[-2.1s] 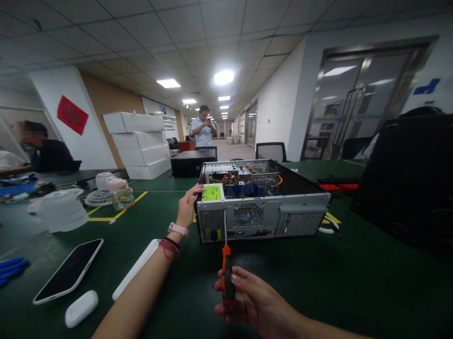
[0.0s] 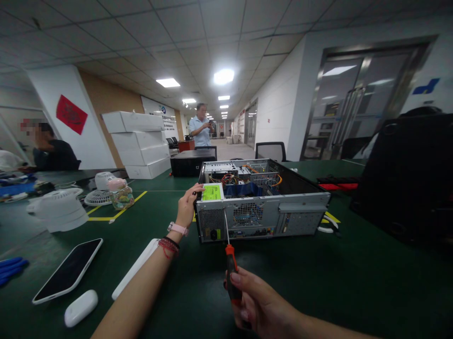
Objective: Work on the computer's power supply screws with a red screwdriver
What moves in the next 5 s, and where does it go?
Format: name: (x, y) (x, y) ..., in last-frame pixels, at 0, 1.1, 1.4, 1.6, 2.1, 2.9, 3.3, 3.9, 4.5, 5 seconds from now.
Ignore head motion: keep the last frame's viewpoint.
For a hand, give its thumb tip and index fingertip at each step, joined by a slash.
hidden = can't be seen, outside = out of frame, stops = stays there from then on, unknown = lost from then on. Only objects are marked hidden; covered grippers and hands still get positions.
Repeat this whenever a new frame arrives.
red and black screwdriver: (231, 264) (228, 263) (229, 264) (229, 264) (232, 262) (229, 261) (231, 265) (230, 262) (226, 265) (202, 290)
right hand: (232, 274)/(231, 277) (232, 273)/(221, 270) (231, 272)/(228, 281) (232, 273)/(232, 280) (230, 276)/(234, 277) (235, 269)/(226, 274) (228, 284)/(231, 276) (229, 281)/(226, 277) (226, 286)/(217, 282) (202, 316)/(198, 306)

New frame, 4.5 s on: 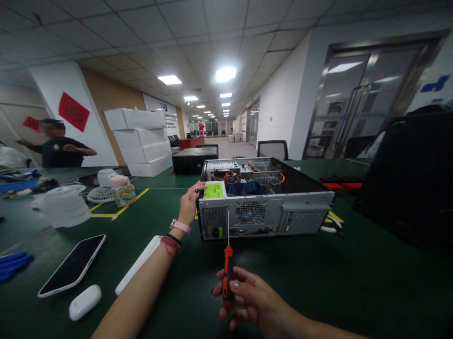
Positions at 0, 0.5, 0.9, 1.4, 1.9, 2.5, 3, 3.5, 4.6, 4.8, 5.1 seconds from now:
red and black screwdriver: (229, 263) (204, 287) (207, 283) (206, 280) (209, 280) (206, 280) (211, 278) (206, 279) stops
right hand: (229, 284)/(219, 280) (205, 313)/(200, 303) (209, 310)/(202, 299) (207, 306)/(202, 296) (204, 302)/(206, 298) (211, 306)/(200, 299) (209, 301)/(207, 294) (217, 304)/(200, 296) (217, 307)/(201, 294) (217, 309)/(200, 294) (214, 308)/(201, 298)

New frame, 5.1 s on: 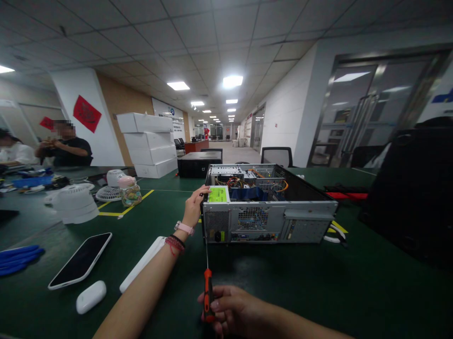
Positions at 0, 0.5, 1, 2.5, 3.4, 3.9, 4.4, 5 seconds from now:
right hand: (213, 312)/(201, 301) (210, 308)/(202, 306) (210, 308)/(207, 302) (211, 295)/(210, 295) (217, 304)/(200, 298) (210, 305)/(205, 300) (216, 309)/(201, 301) (209, 307)/(205, 298)

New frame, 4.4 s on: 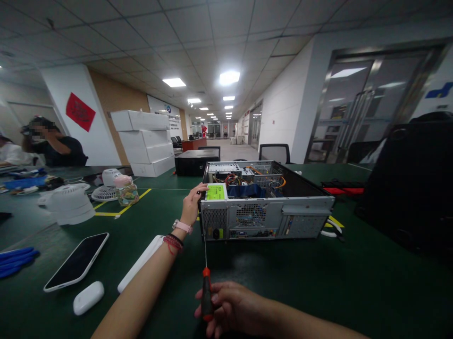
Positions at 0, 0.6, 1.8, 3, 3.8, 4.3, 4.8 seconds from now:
right hand: (215, 305)/(200, 298) (209, 303)/(205, 295) (215, 308)/(200, 297) (215, 305)/(199, 297) (211, 298)/(207, 295) (212, 295)/(209, 293) (216, 306)/(199, 301)

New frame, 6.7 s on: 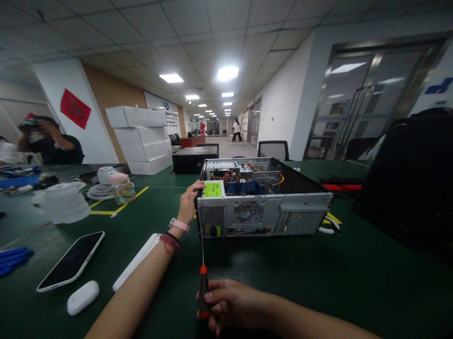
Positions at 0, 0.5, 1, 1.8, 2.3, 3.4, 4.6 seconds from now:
right hand: (208, 302)/(200, 297) (206, 293)/(199, 297) (216, 291)/(197, 286) (209, 292)/(199, 286) (214, 301)/(196, 292) (207, 294)/(200, 290) (215, 303)/(198, 293)

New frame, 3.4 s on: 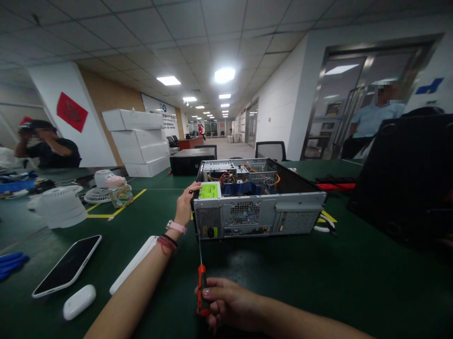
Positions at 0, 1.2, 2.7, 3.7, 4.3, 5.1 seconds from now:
right hand: (203, 294)/(197, 292) (211, 304)/(194, 294) (204, 302)/(197, 292) (199, 296)/(205, 287) (197, 297)/(206, 286) (202, 294)/(201, 290)

